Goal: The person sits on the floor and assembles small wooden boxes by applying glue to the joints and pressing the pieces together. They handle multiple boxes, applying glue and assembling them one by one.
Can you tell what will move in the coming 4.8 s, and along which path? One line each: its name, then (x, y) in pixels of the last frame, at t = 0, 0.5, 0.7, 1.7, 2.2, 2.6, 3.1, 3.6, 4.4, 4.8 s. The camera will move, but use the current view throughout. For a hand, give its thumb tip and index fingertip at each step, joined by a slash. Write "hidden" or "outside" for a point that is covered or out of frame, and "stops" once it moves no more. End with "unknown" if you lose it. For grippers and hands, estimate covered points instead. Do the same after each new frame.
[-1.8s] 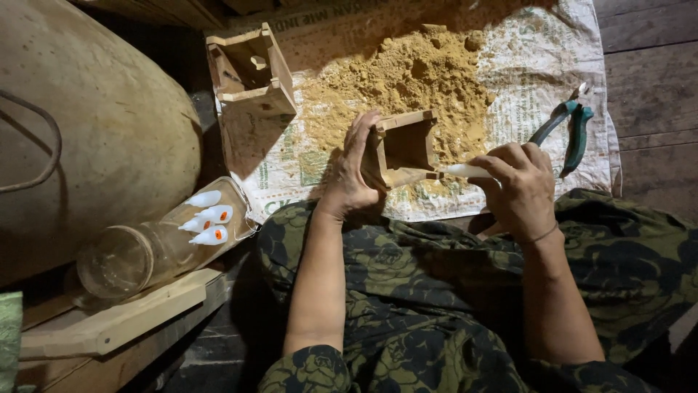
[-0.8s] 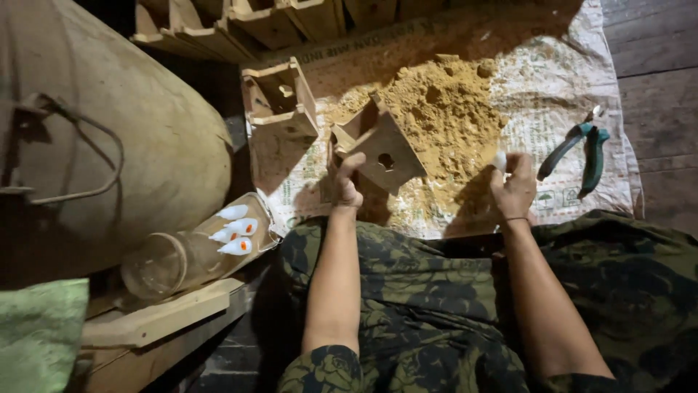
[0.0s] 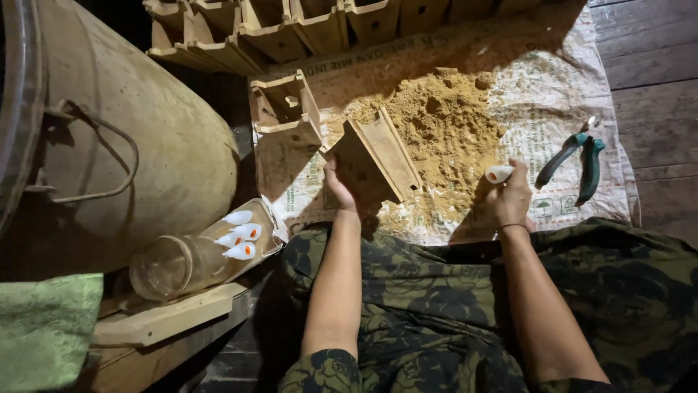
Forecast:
small wooden box: (373, 159) (385, 168) (399, 172) outside hidden hidden hidden hidden hidden hidden
small wooden box: (286, 110) (286, 110) (286, 110) (286, 110) (286, 110) (286, 110) (286, 110) (286, 110) (303, 101) (382, 148)
small white glue bottle: (498, 174) (501, 170) (502, 169) (512, 165) stops
left hand: (333, 153)/(347, 153) (375, 163)/(351, 131) (397, 178)/(365, 132) (361, 127)/(352, 153) (371, 135)/(368, 133) (371, 135)/(366, 128) (378, 133)/(368, 126) (379, 132)/(369, 126) (376, 157)/(374, 142) (370, 185)/(346, 158)
right hand: (498, 183)/(512, 161) (479, 168)/(489, 145) (434, 174)/(440, 145) outside/(483, 6) outside outside outside outside (305, 101)/(309, 92) (389, 137)/(396, 111)

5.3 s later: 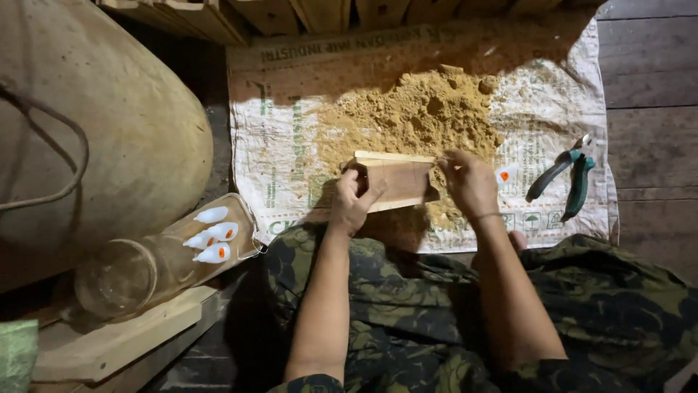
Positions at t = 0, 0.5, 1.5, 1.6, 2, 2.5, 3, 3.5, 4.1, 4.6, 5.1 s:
left hand: (386, 183)/(374, 183) (369, 185)/(362, 183) (376, 188)/(367, 172) (377, 188)/(368, 171) (374, 185)/(365, 165) (376, 188)/(363, 167) (378, 184)/(369, 163) (383, 181)/(376, 166) (386, 187)/(371, 168) (402, 189)/(377, 155) (405, 189)/(375, 152)
right hand: (437, 165)/(442, 156) (444, 140)/(440, 138) (439, 174)/(449, 163) (441, 170)/(450, 157) (450, 168)/(455, 148) (453, 167)/(451, 153) (446, 165)/(451, 163) (441, 164)/(450, 149) (454, 169)/(453, 166) (433, 172)/(441, 163) (428, 165)/(439, 145)

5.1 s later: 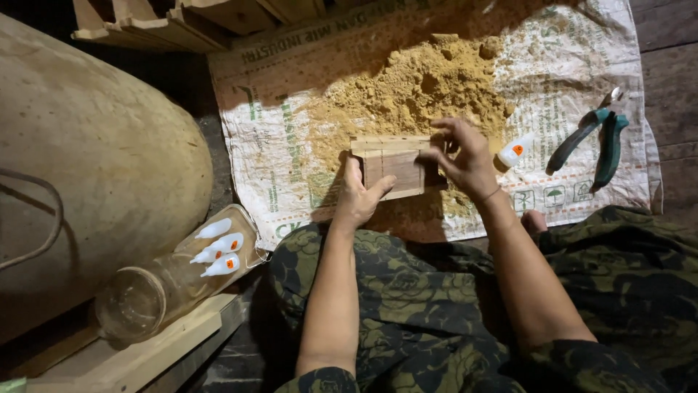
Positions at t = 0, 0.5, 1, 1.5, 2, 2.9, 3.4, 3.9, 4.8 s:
left hand: (400, 180)/(365, 143) (395, 184)/(366, 152) (394, 183)/(361, 151) (395, 182)/(361, 149) (397, 182)/(360, 146) (390, 186)/(371, 171) (387, 185)/(369, 166) (395, 182)/(373, 159) (395, 188)/(368, 164)
right hand: (422, 149)/(431, 127) (458, 143)/(458, 143) (436, 142)/(442, 136) (453, 137)/(450, 135) (433, 145)/(435, 145) (453, 141)/(456, 143) (427, 149)/(430, 148) (409, 143)/(412, 128) (418, 145)/(422, 143)

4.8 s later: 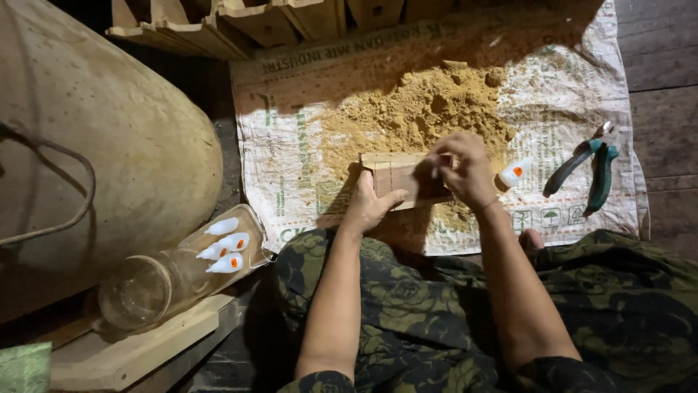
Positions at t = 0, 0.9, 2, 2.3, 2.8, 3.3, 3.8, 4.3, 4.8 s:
right hand: (429, 159)/(433, 157) (461, 155)/(467, 154) (480, 146)/(468, 151) (469, 142)/(474, 147) (395, 190)/(399, 167) (401, 184)/(407, 157) (384, 189)/(386, 161) (467, 169)/(468, 161) (471, 149)/(477, 158)

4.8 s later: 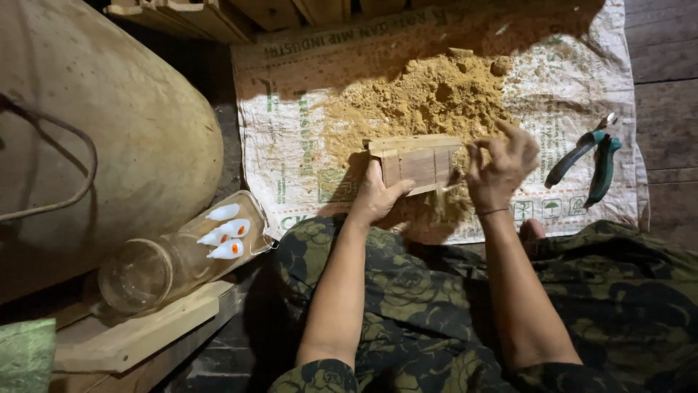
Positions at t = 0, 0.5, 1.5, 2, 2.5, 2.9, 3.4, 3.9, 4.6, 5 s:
left hand: (410, 190)/(388, 164) (393, 194)/(391, 180) (412, 191)/(390, 165) (411, 189)/(386, 164) (407, 185)/(389, 177) (412, 187)/(391, 161) (407, 191)/(391, 168) (403, 190)/(391, 173) (398, 197)/(390, 179) (399, 191)/(391, 176)
right hand: (475, 139)/(480, 149) (385, 173)/(386, 152) (424, 156)/(419, 143) (462, 147)/(464, 149) (404, 142)/(411, 149) (380, 172)/(381, 157) (381, 180)/(376, 158) (380, 182)/(377, 162) (404, 173)/(403, 155) (400, 174)/(402, 150)

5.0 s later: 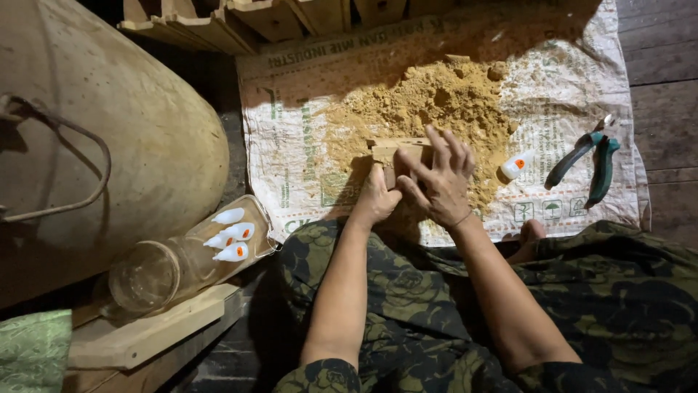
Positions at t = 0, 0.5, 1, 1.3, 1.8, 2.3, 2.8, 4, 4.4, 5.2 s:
left hand: (399, 191)/(390, 177) (406, 191)/(388, 172) (411, 194)/(388, 173) (410, 192)/(387, 169) (412, 193)/(392, 168) (392, 196)/(384, 186) (395, 192)/(392, 176) (411, 190)/(388, 171) stops
right hand: (399, 174)/(400, 151) (420, 166)/(421, 154) (440, 129)/(438, 123) (461, 134)/(453, 126) (432, 155)/(449, 123) (399, 169)/(397, 159) (389, 175)/(387, 161) (459, 160)/(465, 159) (446, 148)/(452, 150) (443, 133)/(448, 124)

